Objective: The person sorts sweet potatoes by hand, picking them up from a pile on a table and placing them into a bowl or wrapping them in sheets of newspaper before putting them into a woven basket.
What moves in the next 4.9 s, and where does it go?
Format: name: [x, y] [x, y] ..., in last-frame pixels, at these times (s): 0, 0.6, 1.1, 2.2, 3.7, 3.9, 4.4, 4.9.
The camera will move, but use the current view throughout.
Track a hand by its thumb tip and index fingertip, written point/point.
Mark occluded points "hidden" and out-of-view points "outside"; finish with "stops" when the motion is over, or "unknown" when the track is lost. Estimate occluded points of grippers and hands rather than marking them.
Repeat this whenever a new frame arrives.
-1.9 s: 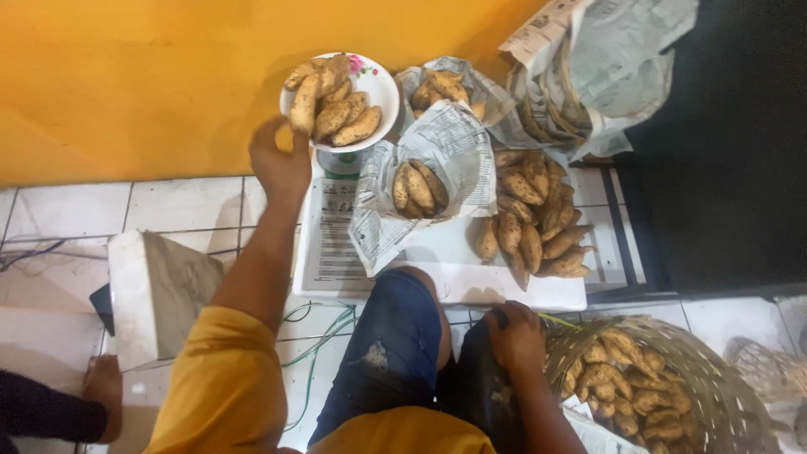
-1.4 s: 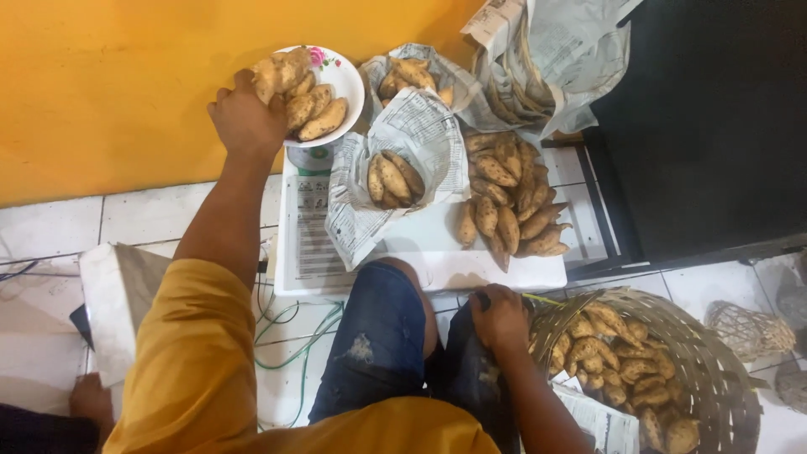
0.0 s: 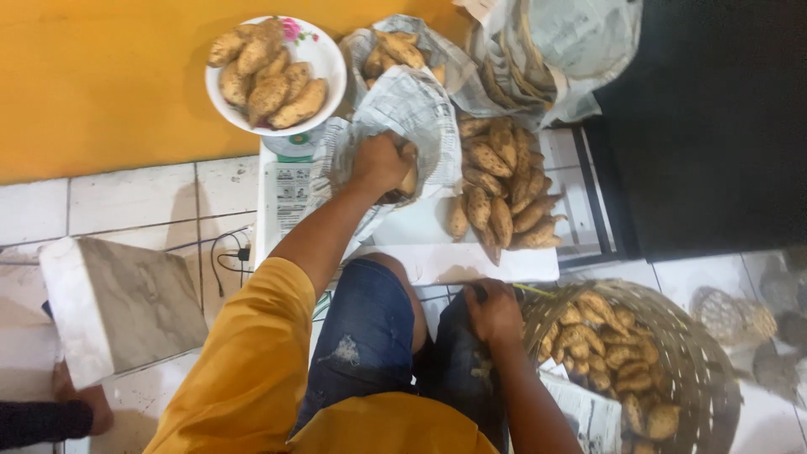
dark speckled sweet potato: [267, 97] [270, 97] [278, 88] [369, 187] stops
smooth tapered sweet potato: [299, 105] [299, 105] [299, 105] [316, 91] [375, 167] stops
left hand: [408, 154]/[397, 148] [281, 101]/[269, 80] [297, 88]/[282, 52] [328, 113]/[329, 100] [375, 174]/[369, 167] [387, 186]/[376, 183] [338, 118]/[337, 109] [284, 61]/[262, 35]

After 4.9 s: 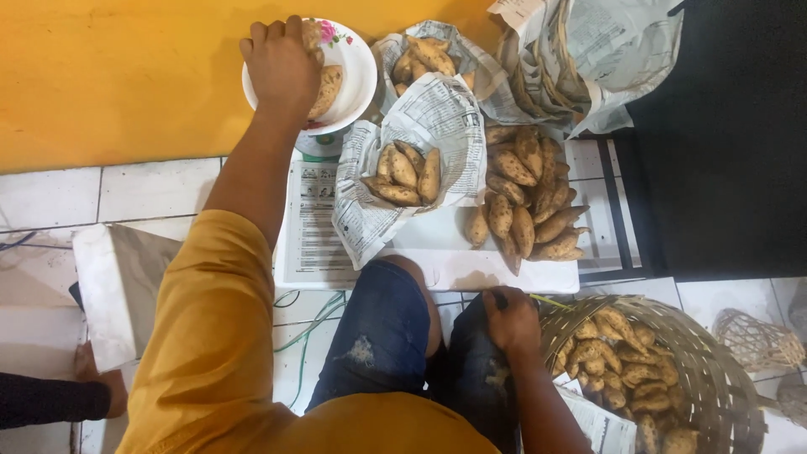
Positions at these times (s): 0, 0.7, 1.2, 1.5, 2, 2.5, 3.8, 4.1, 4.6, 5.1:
knobbly tan sweet potato: [300, 42] [406, 136] [389, 131] [388, 130] [389, 132] [385, 137] stops
curved spotted sweet potato: [264, 34] [264, 34] [264, 34] [264, 34] [264, 34] [264, 34] [423, 133] stops
short plump sweet potato: [267, 72] [267, 72] [267, 72] [267, 72] [267, 72] [267, 72] [267, 72] [267, 72] [277, 67] [279, 61]
left hand: [314, 52]/[294, 24] [403, 155]/[399, 122] [387, 143]/[380, 129] [384, 145]/[379, 125] [384, 143]/[378, 117] [369, 96]/[372, 93] [412, 130]/[414, 125] [398, 120]/[414, 94] [292, 73]/[277, 52] [287, 57]/[263, 12]

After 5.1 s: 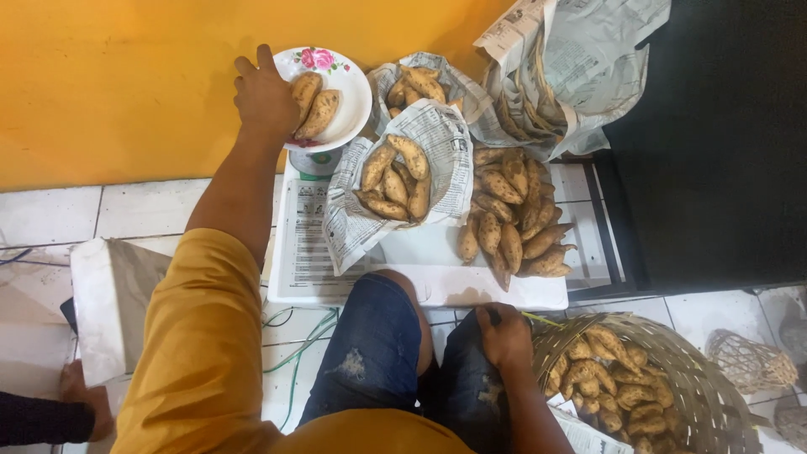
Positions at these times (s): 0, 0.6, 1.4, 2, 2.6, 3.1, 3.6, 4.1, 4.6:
short plump sweet potato: [276, 97] [378, 121] [377, 195] stops
long brown sweet potato: [304, 97] [304, 97] [305, 94] [312, 54] [426, 185] [426, 192] stops
oblong tan sweet potato: [319, 113] [319, 113] [319, 113] [319, 113] [319, 113] [317, 112] [360, 97] [401, 159] [398, 168]
left hand: [285, 93]/[263, 53] [367, 143]/[372, 67] [322, 98]/[306, 81] [315, 82]/[285, 35] [430, 193]/[421, 172] [340, 115]/[322, 80] [351, 115]/[356, 83] [403, 172]/[406, 166] [431, 254]/[433, 246]

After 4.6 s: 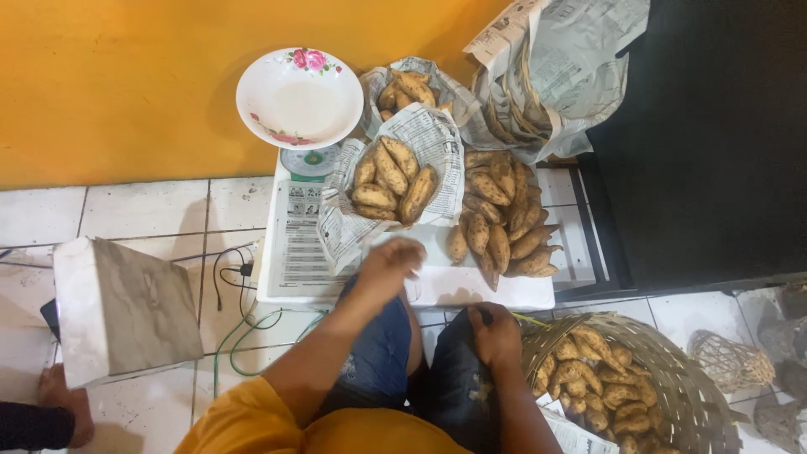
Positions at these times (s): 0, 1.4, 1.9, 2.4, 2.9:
knobbly tan sweet potato: [366, 170] [382, 159] [377, 161] [384, 164] [376, 159]
curved spotted sweet potato: [401, 156] [422, 158] [416, 158] [423, 163] [414, 160]
oblong tan sweet potato: [390, 170] [404, 167] [399, 166] [406, 170] [397, 169]
left hand: [423, 256]/[424, 248] [353, 201]/[350, 206] [342, 215]/[351, 219] [349, 176]/[329, 159] [363, 197]/[339, 167]
right hand: [474, 310]/[477, 307] [476, 309]/[480, 306] [475, 307]/[480, 306] [453, 252]/[479, 237] [428, 199]/[449, 180]

